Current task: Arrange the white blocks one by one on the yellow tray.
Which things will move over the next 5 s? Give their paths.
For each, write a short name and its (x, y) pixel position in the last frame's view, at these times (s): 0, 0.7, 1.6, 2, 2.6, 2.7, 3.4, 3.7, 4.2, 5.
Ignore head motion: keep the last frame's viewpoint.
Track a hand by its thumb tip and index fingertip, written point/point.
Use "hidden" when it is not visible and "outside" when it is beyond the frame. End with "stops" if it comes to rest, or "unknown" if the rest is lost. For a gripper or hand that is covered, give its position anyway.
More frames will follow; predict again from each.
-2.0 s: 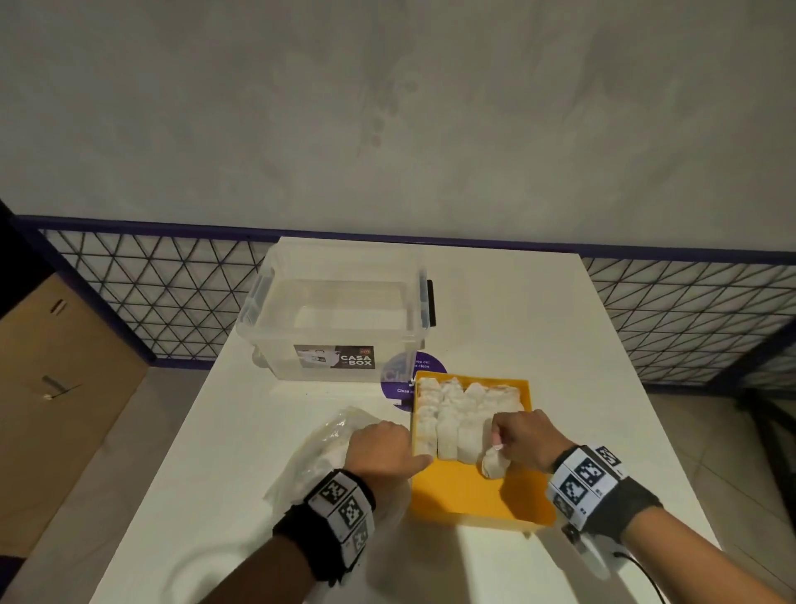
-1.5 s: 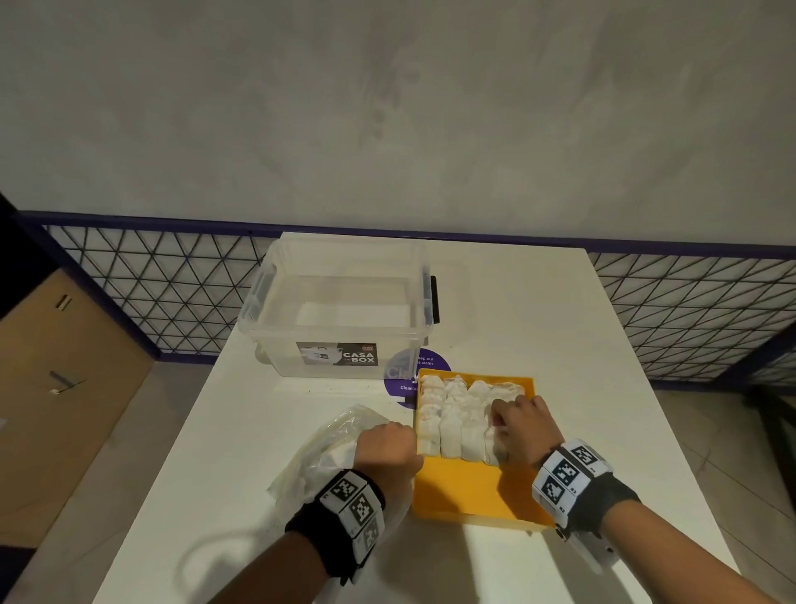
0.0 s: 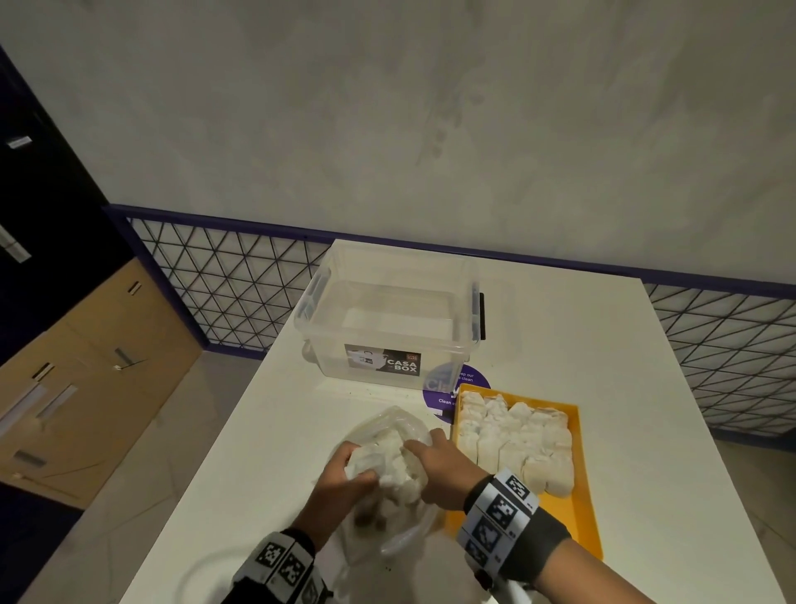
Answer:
clear plastic bag: (388, 488) (397, 503) stops
white block: hidden (381, 450) (377, 434) (384, 441) (380, 436) (381, 437) (391, 420) (481, 410) (568, 492) hidden
handful of white blocks: (383, 463) (354, 459) (351, 456) (357, 461) (352, 463) (352, 463) (365, 465) (370, 472) (372, 473) (378, 476)
left hand: (384, 480)/(378, 457) (367, 475)/(387, 438) (368, 464)/(386, 442) (375, 442)/(386, 419) (370, 440)/(380, 422) (370, 441)/(380, 422) (375, 453)/(386, 433) (379, 463)/(389, 446) (382, 466)/(392, 450) (388, 459)/(400, 447)
right hand: (425, 490)/(405, 443) (387, 448)/(386, 439) (390, 409)/(379, 406) (392, 411)/(380, 409) (391, 406)/(380, 400) (390, 404)/(383, 397) (397, 400)/(388, 391) (492, 394)/(484, 387) (573, 463)/(564, 465) (444, 439)/(440, 421)

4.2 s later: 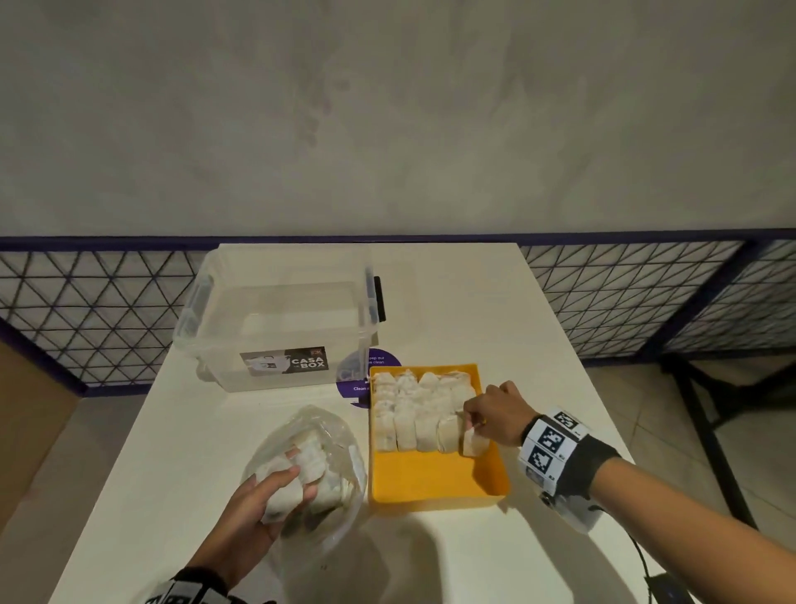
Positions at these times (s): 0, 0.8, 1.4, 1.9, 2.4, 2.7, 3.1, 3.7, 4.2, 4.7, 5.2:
white block: hidden hidden (316, 427) (381, 405) (384, 442) (385, 442) (383, 442) stops
white block: hidden hidden hidden hidden hidden hidden hidden (286, 473) (344, 414) (405, 445) (397, 443)
handful of white blocks: (290, 478) (295, 479) (274, 486) (275, 487) (278, 488) (284, 487) (284, 482) (276, 492) (281, 485) stops
left hand: (298, 468)/(308, 449) (303, 459)/(315, 444) (286, 463)/(296, 448) (287, 479)/(303, 452) (293, 477)/(306, 456) (302, 476)/(316, 463) (305, 467)/(317, 467) (284, 455)/(306, 457) (291, 481)/(301, 457) (295, 479)/(314, 466) (295, 479)/(306, 452)
right hand: (477, 414)/(470, 418) (356, 424)/(351, 407) (317, 414)/(313, 407) (387, 385)/(382, 380) (389, 417)/(379, 417) (381, 416)/(377, 403) (339, 420)/(333, 405) (292, 459)/(291, 450) (352, 397)/(344, 395) (417, 427)/(406, 425) (386, 406)/(377, 394)

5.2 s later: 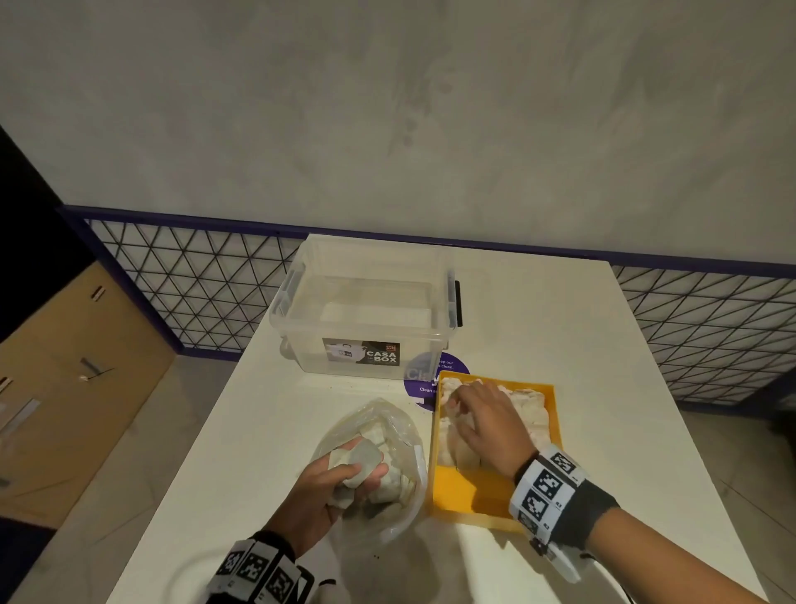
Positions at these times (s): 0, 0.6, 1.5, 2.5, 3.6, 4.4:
clear plastic bag: (376, 473) (376, 473) (376, 473) (376, 473) (356, 461) (354, 457)
white block: hidden (356, 463) (400, 430) (490, 463) (494, 457) (494, 457)
white block: hidden hidden hidden (358, 469) (516, 423) (519, 465)
left hand: (364, 466)/(373, 443) (364, 451)/(371, 428) (377, 464)/(379, 446) (360, 443)/(385, 441) (438, 454)/(431, 437) (452, 461)/(434, 451)
right hand: (456, 413)/(447, 399) (363, 451)/(361, 448) (406, 411)/(399, 411) (464, 417)/(457, 406) (513, 406)/(499, 403) (525, 439)/(515, 423)

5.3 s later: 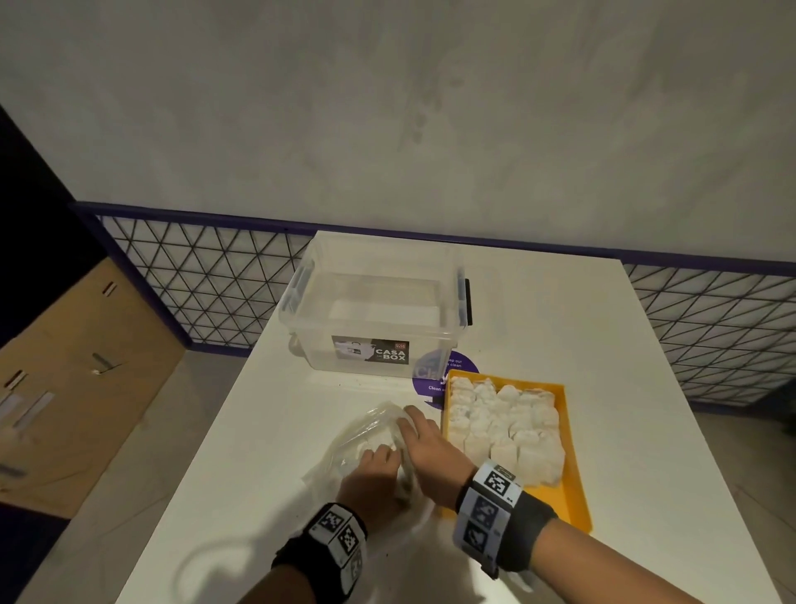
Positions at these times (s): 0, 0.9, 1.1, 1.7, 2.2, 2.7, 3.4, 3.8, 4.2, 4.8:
clear plastic bag: (361, 455) (386, 494) stops
white block: hidden hidden hidden (389, 434) (473, 422) (555, 483) (556, 475) stops
white block: hidden hidden hidden hidden hidden hidden (395, 468) (392, 459) (464, 426) (456, 459)
left hand: (403, 512)/(396, 494) (357, 462)/(376, 450) (373, 454)/(384, 434) (376, 441)/(381, 441) (379, 473)/(382, 444) (389, 476)/(390, 447) (388, 462)/(395, 442) (382, 451)/(394, 443) (375, 463)/(384, 443) (385, 458)/(392, 455)
right hand: (421, 460)/(397, 410) (375, 451)/(370, 412) (352, 435)/(352, 410) (383, 430)/(384, 402) (479, 406)/(473, 399) (557, 453)/(552, 456) (418, 485)/(402, 451) (402, 447)/(392, 435) (471, 405)/(460, 397) (465, 438)/(455, 431)

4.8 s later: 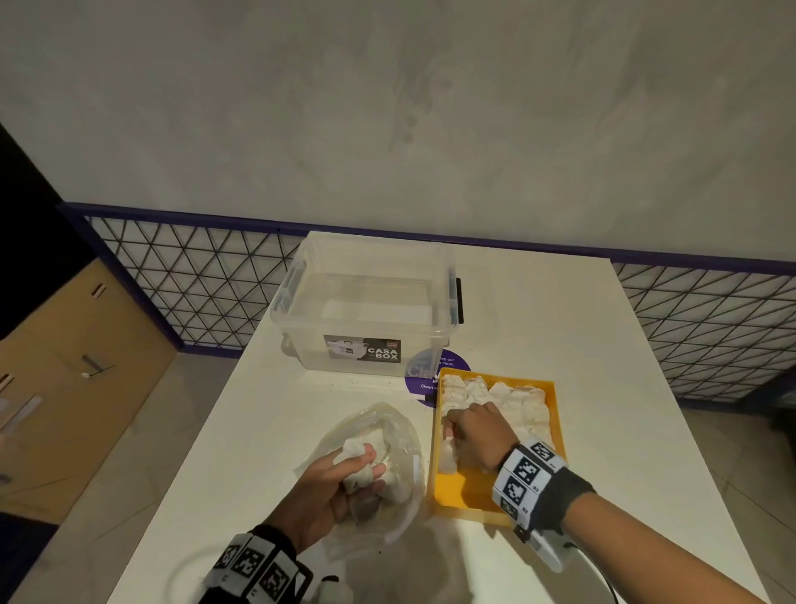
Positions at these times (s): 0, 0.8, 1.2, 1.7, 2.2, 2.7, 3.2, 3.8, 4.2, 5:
clear plastic bag: (373, 478) (373, 478) (373, 478) (373, 478) (373, 478) (373, 478) (373, 478) (373, 478) (350, 463) (368, 483)
white block: hidden (376, 444) (396, 426) (472, 464) (470, 459) hidden hidden (471, 460) (471, 460) hidden
white block: hidden hidden (349, 462) (356, 459) (368, 457) (375, 451) (365, 444) (448, 414) (499, 475) hidden
left hand: (377, 456)/(384, 452) (375, 450)/(386, 441) (375, 454)/(376, 442) (367, 474)/(376, 460) (376, 466)/(382, 447) (391, 470)/(379, 435) (367, 446)/(357, 430) (423, 441)/(416, 419) (455, 492)/(432, 480) (370, 462)/(377, 456)
right hand: (457, 434)/(447, 429) (375, 428)/(377, 423) (389, 410)/(389, 407) (477, 449)/(467, 443) (470, 427)/(460, 415) (375, 442)/(366, 432) (365, 437)/(359, 424) (452, 400)/(445, 396) (506, 458)/(501, 453) (384, 471)/(396, 416)

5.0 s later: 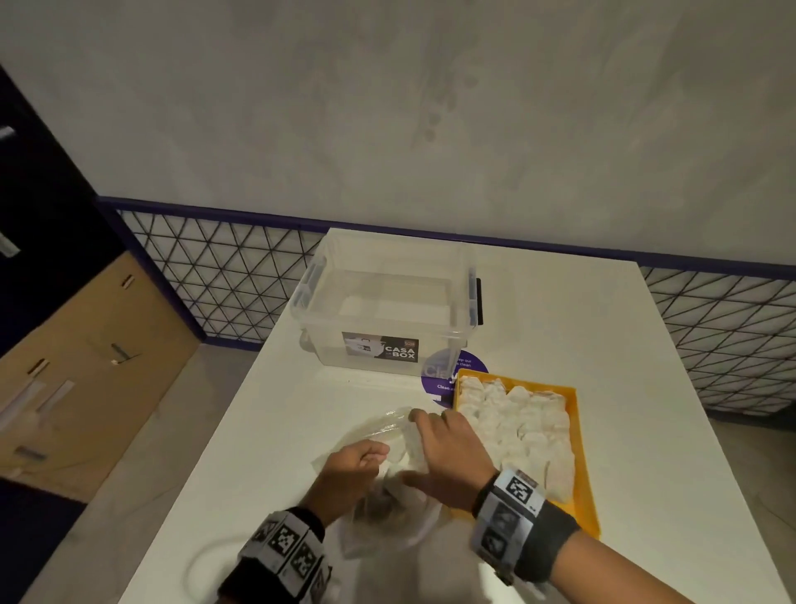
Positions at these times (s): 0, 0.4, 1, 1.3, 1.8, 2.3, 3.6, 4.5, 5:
clear plastic bag: (383, 483) (346, 460) (352, 447) (344, 449) (339, 459) (322, 462) (318, 458) (351, 467) (363, 469)
handful of white blocks: hidden hidden hidden hidden (336, 445) (353, 460) (346, 459) (341, 473) (310, 444)
left hand: (384, 460)/(392, 454) (355, 471)/(358, 439) (349, 469)/(363, 454) (346, 527)/(348, 465) (344, 472)/(352, 465) (346, 473)/(331, 433) (364, 440)/(372, 442) (348, 433)/(371, 450) (333, 415)/(332, 394)
right hand: (398, 471)/(412, 416) (413, 430)/(395, 411) (419, 416)/(402, 401) (406, 416)/(385, 401) (388, 420)/(383, 405) (382, 426)/(370, 416) (385, 425)/(379, 414) (405, 429)/(398, 420) (399, 420)/(401, 403)

